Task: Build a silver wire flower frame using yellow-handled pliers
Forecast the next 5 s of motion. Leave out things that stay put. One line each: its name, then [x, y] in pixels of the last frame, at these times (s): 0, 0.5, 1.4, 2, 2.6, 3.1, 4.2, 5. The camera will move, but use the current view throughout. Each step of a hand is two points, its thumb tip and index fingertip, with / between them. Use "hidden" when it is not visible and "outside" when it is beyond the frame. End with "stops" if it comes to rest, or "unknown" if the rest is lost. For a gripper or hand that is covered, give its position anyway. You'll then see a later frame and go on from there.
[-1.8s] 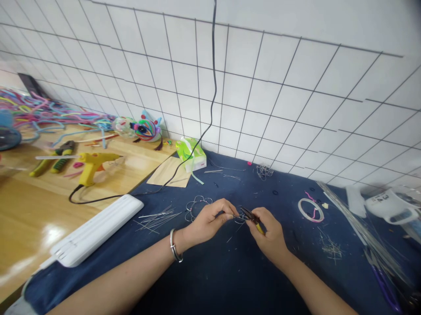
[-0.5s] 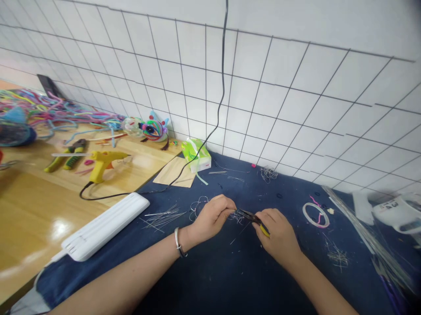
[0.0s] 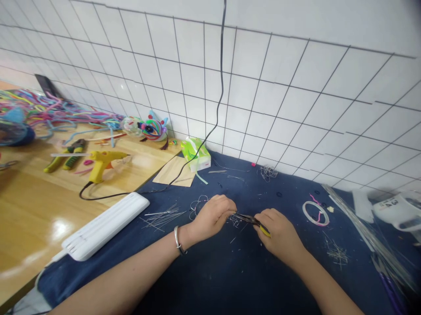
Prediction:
yellow-handled pliers: [255, 222] [253, 224] [259, 214] [264, 214] stops
silver wire flower frame: [236, 220] [235, 222] [231, 216] [235, 230] [239, 237] stops
left hand: [232, 212]/[237, 213] [233, 214]/[238, 215] [231, 205]/[234, 208] [238, 216]/[237, 218] [241, 219]/[242, 217] [243, 228]/[244, 224] [240, 222]/[239, 223] [240, 213]/[239, 218]
right hand: [259, 226]/[255, 220] [261, 227]/[255, 222] [261, 219]/[260, 213] [242, 228]/[242, 223] [248, 228]/[246, 229] [249, 228]/[247, 229] [247, 227]/[245, 228] [250, 220]/[246, 224]

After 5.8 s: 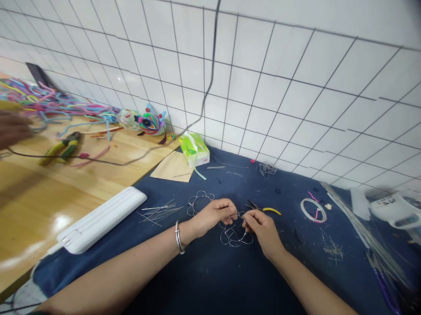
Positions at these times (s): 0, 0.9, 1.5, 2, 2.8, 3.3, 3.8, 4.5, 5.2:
silver wire flower frame: [236, 231] [231, 232] [233, 234] [232, 235] [220, 292] [218, 288] [225, 268] [228, 248] [228, 238]
left hand: [236, 209]/[236, 214] [236, 211]/[235, 213] [236, 212]/[236, 216] [236, 215]/[236, 218] [238, 272]/[243, 272] [235, 261]/[240, 263] [237, 235]/[238, 239] [237, 220]/[235, 227] [236, 218]/[238, 222]
right hand: [248, 215]/[244, 220] [245, 220]/[243, 224] [246, 218]/[244, 223] [250, 216]/[244, 222] [182, 204]/[180, 203] [162, 213]/[167, 217] [174, 208]/[179, 211] [222, 201]/[221, 202] [247, 213]/[243, 213]

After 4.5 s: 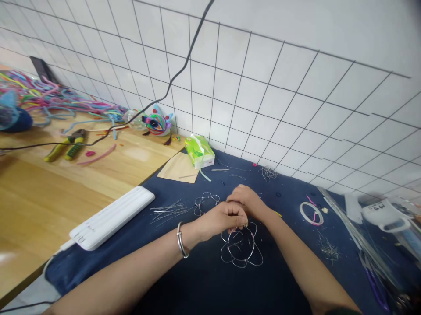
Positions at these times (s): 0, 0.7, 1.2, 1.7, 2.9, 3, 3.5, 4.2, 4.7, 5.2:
silver wire flower frame: [241, 245] [237, 237] [237, 234] [239, 232] [242, 222] [242, 222] [244, 220] [242, 225] stops
left hand: [249, 220]/[245, 227] [244, 218]/[245, 223] [244, 215]/[243, 221] [245, 216]/[245, 218] [237, 214]/[236, 214] [237, 214]/[236, 215] [236, 217]/[233, 222] [244, 211]/[247, 209] [243, 214]/[242, 214] [243, 215]/[243, 216]
right hand: [230, 202]/[228, 204] [253, 214]/[249, 215] [246, 218]/[245, 224] [248, 215]/[246, 222] [253, 210]/[250, 216] [253, 210]/[250, 215] [254, 208]/[251, 213] [251, 210]/[249, 217] stops

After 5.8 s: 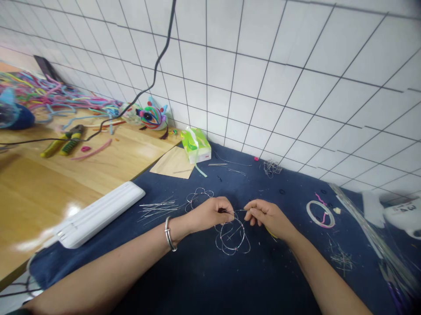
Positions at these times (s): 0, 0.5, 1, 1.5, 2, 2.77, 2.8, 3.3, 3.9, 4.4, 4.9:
yellow-handled pliers: [272, 233] [272, 233] [272, 233] [272, 233] [272, 233] [263, 210] [263, 209] [245, 221] stops
silver wire flower frame: [232, 234] [233, 249] [235, 247] [233, 249] [231, 251] [230, 225] [230, 225] [228, 224] [230, 231] [232, 231] [233, 230]
short straight silver wire piece: [240, 211] [241, 223] [238, 225] [238, 228] [236, 227] [235, 194] [235, 194] [233, 195] [234, 200] stops
left hand: [234, 218]/[233, 220] [235, 231]/[235, 232] [237, 231]/[237, 231] [235, 234]/[239, 234] [233, 232]/[236, 236] [227, 211]/[230, 212] [227, 211]/[229, 211] [225, 211]/[228, 212] [228, 214]/[228, 215] stops
right hand: [252, 211]/[245, 210] [250, 215]/[247, 214] [247, 212]/[243, 214] [245, 212]/[241, 215] [242, 215]/[238, 217] [269, 221]/[266, 210] [269, 219]/[267, 210] [256, 232]/[252, 215] [256, 228]/[247, 217] stops

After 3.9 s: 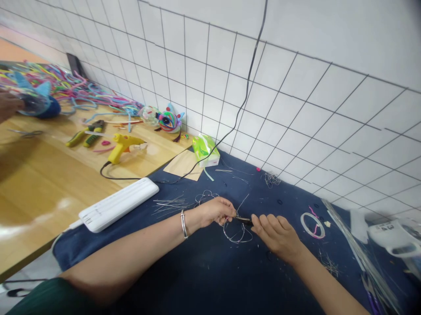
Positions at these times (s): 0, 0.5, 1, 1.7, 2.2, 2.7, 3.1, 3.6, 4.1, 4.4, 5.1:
yellow-handled pliers: [249, 221] [248, 221] [248, 221] [251, 221] [256, 222] stops
silver wire flower frame: [236, 230] [238, 230] [239, 229] [241, 231] [243, 228] [244, 227] [243, 226] [243, 222] stops
short straight silver wire piece: [241, 204] [243, 207] [241, 206] [244, 205] [248, 201] [251, 201] [248, 200] [247, 200] [251, 201] [251, 202] [254, 208]
left hand: [236, 215]/[234, 217] [237, 215]/[235, 217] [237, 216]/[235, 217] [240, 214]/[239, 216] [242, 212]/[241, 215] [243, 213]/[244, 216] [242, 217]/[243, 214] [242, 215]/[243, 212] [242, 215]/[243, 214] [240, 214]/[243, 213] [242, 218]/[245, 218]
right hand: [258, 229]/[252, 219] [261, 230]/[250, 221] [260, 228]/[251, 219] [259, 229]/[254, 219] [258, 227]/[256, 218] [260, 228]/[256, 217] [259, 227]/[256, 217] [257, 226]/[253, 219] [257, 226]/[253, 221] [256, 228]/[252, 222] [258, 232]/[254, 236]

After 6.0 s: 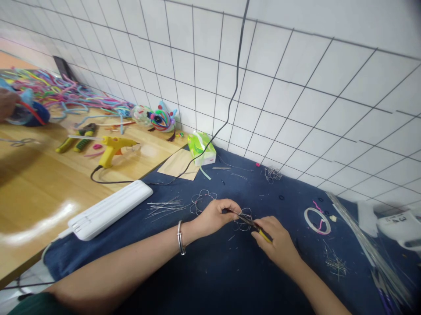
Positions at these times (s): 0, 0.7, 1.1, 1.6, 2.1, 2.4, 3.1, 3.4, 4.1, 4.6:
yellow-handled pliers: [257, 227] [260, 228] [268, 215] [282, 217] stops
silver wire flower frame: [242, 220] [238, 224] [236, 227] [236, 237] [235, 239] [237, 240] [236, 246] [234, 245] [241, 239] [246, 233]
left hand: [238, 215]/[241, 215] [237, 215]/[240, 215] [238, 217]/[240, 216] [238, 226]/[241, 227] [237, 228]/[239, 227] [240, 226]/[242, 227] [241, 230]/[242, 231] [239, 227]/[240, 230] [242, 226]/[244, 226] [242, 223]/[244, 224]
right hand: [257, 232]/[253, 225] [260, 235]/[255, 228] [266, 221]/[267, 210] [247, 209]/[243, 211] [245, 210]/[242, 217] [249, 208]/[245, 215] [250, 208]/[245, 214] [250, 206]/[247, 213] [253, 208]/[247, 212] [252, 212]/[246, 212]

